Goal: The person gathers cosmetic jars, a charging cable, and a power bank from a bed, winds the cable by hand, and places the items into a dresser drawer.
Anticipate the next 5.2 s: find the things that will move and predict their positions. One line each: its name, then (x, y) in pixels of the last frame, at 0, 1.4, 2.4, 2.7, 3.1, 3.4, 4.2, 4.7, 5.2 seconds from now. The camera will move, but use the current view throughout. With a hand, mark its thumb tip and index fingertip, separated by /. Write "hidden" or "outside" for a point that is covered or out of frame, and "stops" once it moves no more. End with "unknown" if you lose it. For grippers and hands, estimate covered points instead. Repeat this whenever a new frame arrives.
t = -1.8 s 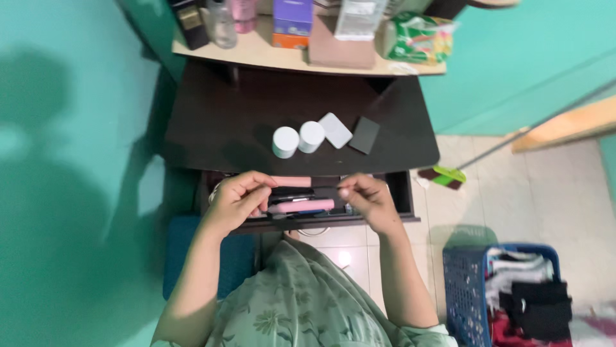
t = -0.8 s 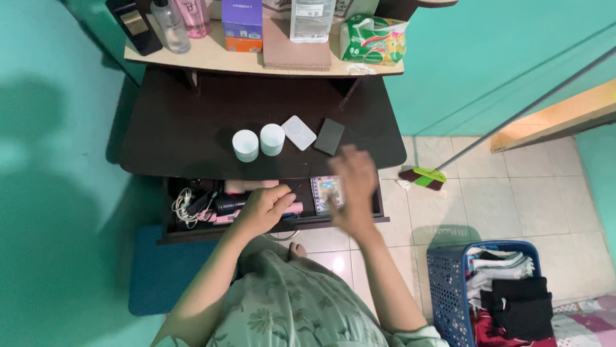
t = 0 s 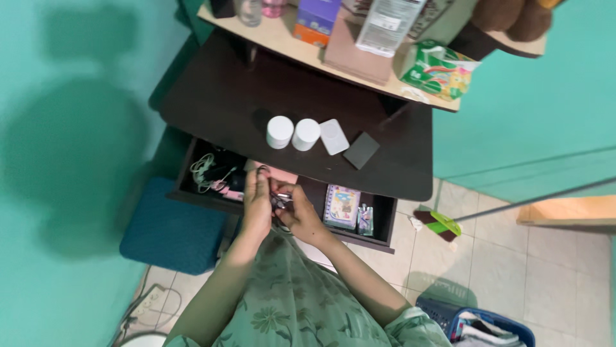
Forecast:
left hand: (262, 174)/(270, 174) (253, 211)/(250, 183) outside outside outside outside outside outside outside
right hand: (279, 212)/(279, 192) (276, 228)/(291, 208) outside outside outside outside outside unknown

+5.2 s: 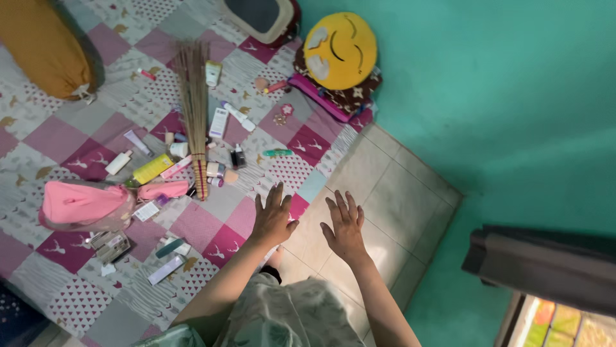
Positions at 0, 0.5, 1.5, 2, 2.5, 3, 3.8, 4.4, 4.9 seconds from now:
white and purple cosmetic box: (218, 123) (218, 123) (218, 123) (231, 122) (250, 154) (243, 172) (241, 237) (224, 297) outside
white tube with purple cap: (235, 113) (235, 113) (235, 113) (243, 107) (262, 145) (244, 149) (223, 210) (200, 289) outside
left hand: (296, 222)/(287, 195) (277, 196)/(257, 176) (248, 144)/(230, 130) (239, 137)/(234, 128) (244, 167)/(247, 162) (225, 188)/(235, 182) (181, 262)/(202, 253) (155, 327)/(186, 317) outside
right hand: (323, 228)/(329, 201) (306, 180)/(301, 158) (265, 139)/(257, 125) (250, 123)/(245, 118) (267, 148)/(265, 140) (258, 157)/(250, 150) (249, 213)/(231, 205) (245, 305)/(212, 301) outside

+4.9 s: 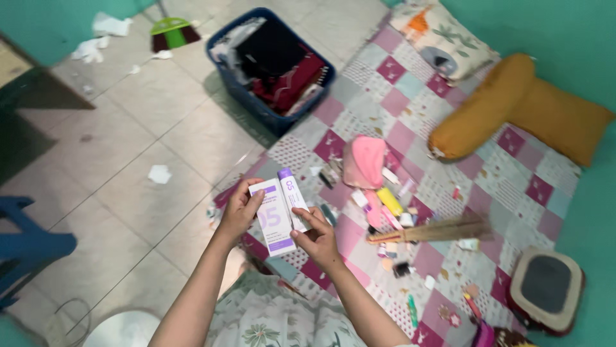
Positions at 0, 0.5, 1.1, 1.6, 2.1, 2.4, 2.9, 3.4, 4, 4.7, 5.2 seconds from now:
white and purple cosmetic box: (272, 217) (215, 210) (199, 174) (170, 154) (101, 149) (34, 135) outside outside outside outside outside
white tube with purple cap: (294, 200) (230, 183) (201, 140) (179, 111) (124, 100) (65, 99) outside outside outside outside outside
left hand: (261, 193)/(265, 185) (177, 188)/(197, 184) (179, 175)/(179, 168) (145, 158)/(144, 151) (67, 153)/(75, 147) outside/(6, 121) outside outside outside outside outside
right hand: (293, 234)/(292, 212) (242, 217)/(233, 193) (223, 163)/(207, 151) (207, 112)/(198, 100) (134, 75)/(121, 58) (54, 63)/(40, 53) outside outside outside outside outside

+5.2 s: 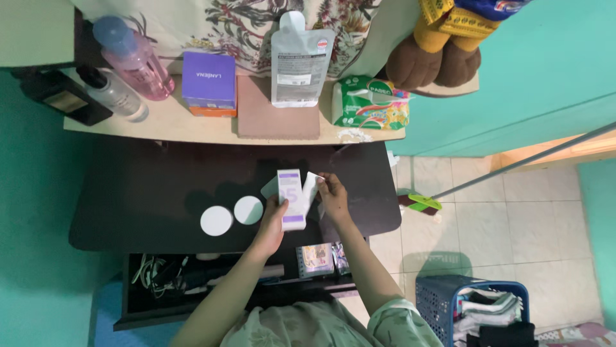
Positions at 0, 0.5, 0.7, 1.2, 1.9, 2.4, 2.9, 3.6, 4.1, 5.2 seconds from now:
white and purple cosmetic box: (292, 200) (278, 165) stops
white tube with purple cap: (309, 193) (293, 181) stops
dark gray power bank: (340, 176) (340, 176) (340, 176) (316, 196) (304, 241) (274, 264) (276, 285) (275, 293) (271, 291) (271, 243)
left hand: (285, 201)/(286, 193) (284, 208)/(274, 178) (278, 206)/(275, 178) (280, 223)/(277, 205) (298, 265)/(300, 246) (258, 293)/(256, 274) (260, 301)/(264, 276) (265, 316)/(262, 272) (264, 306)/(259, 275) (249, 295)/(250, 278)
right hand: (319, 178)/(318, 176) (302, 211)/(314, 175) (304, 221)/(312, 180) (316, 222)/(331, 180) (323, 238)/(320, 223) (296, 289)/(303, 285) (285, 321)/(287, 283) (289, 326)/(289, 280) (286, 319)/(283, 284) (278, 251)/(281, 235)

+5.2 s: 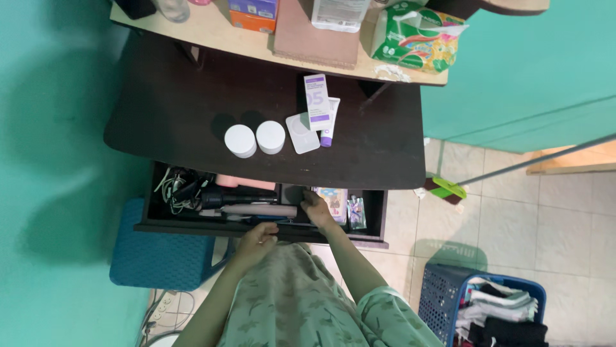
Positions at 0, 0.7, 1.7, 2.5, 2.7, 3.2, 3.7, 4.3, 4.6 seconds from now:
dark gray power bank: (294, 195) (285, 175) stops
white power bank: (302, 133) (302, 133) (302, 133) (302, 133) (302, 133) (302, 133) (309, 82) (319, 153) (318, 175)
left hand: (274, 238)/(275, 225) (323, 242)/(329, 215) (351, 277)/(364, 244) (268, 189)/(259, 154) (276, 180)/(267, 146) (289, 168)/(282, 140) (289, 160)/(279, 135) (304, 164)/(302, 151) (302, 182)/(304, 166)
right hand: (301, 202)/(303, 189) (343, 251)/(366, 234) (366, 292)/(398, 275) (288, 182)/(297, 149) (291, 167)/(299, 136) (291, 127)/(305, 103) (298, 115)/(313, 98) (316, 176)/(329, 150) (321, 183)/(330, 154)

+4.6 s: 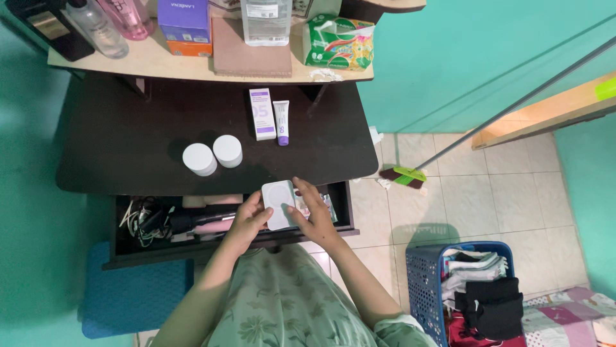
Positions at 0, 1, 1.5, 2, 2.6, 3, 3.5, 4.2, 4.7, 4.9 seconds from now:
white power bank: (280, 204) (264, 223) (261, 211) (261, 203) (270, 191) (270, 191) (270, 191) hidden hidden hidden
left hand: (271, 209)/(273, 192) (261, 227)/(259, 213) (257, 227)/(253, 207) (264, 218)/(257, 193) (262, 229)/(261, 209) (295, 226)/(303, 202) (365, 308)/(392, 295) outside outside outside
right hand: (289, 209)/(296, 179) (278, 237)/(273, 211) (275, 226)/(271, 205) (270, 211)/(267, 197) (282, 225)/(283, 205) (315, 228)/(330, 204) (379, 337)/(413, 332) outside outside outside

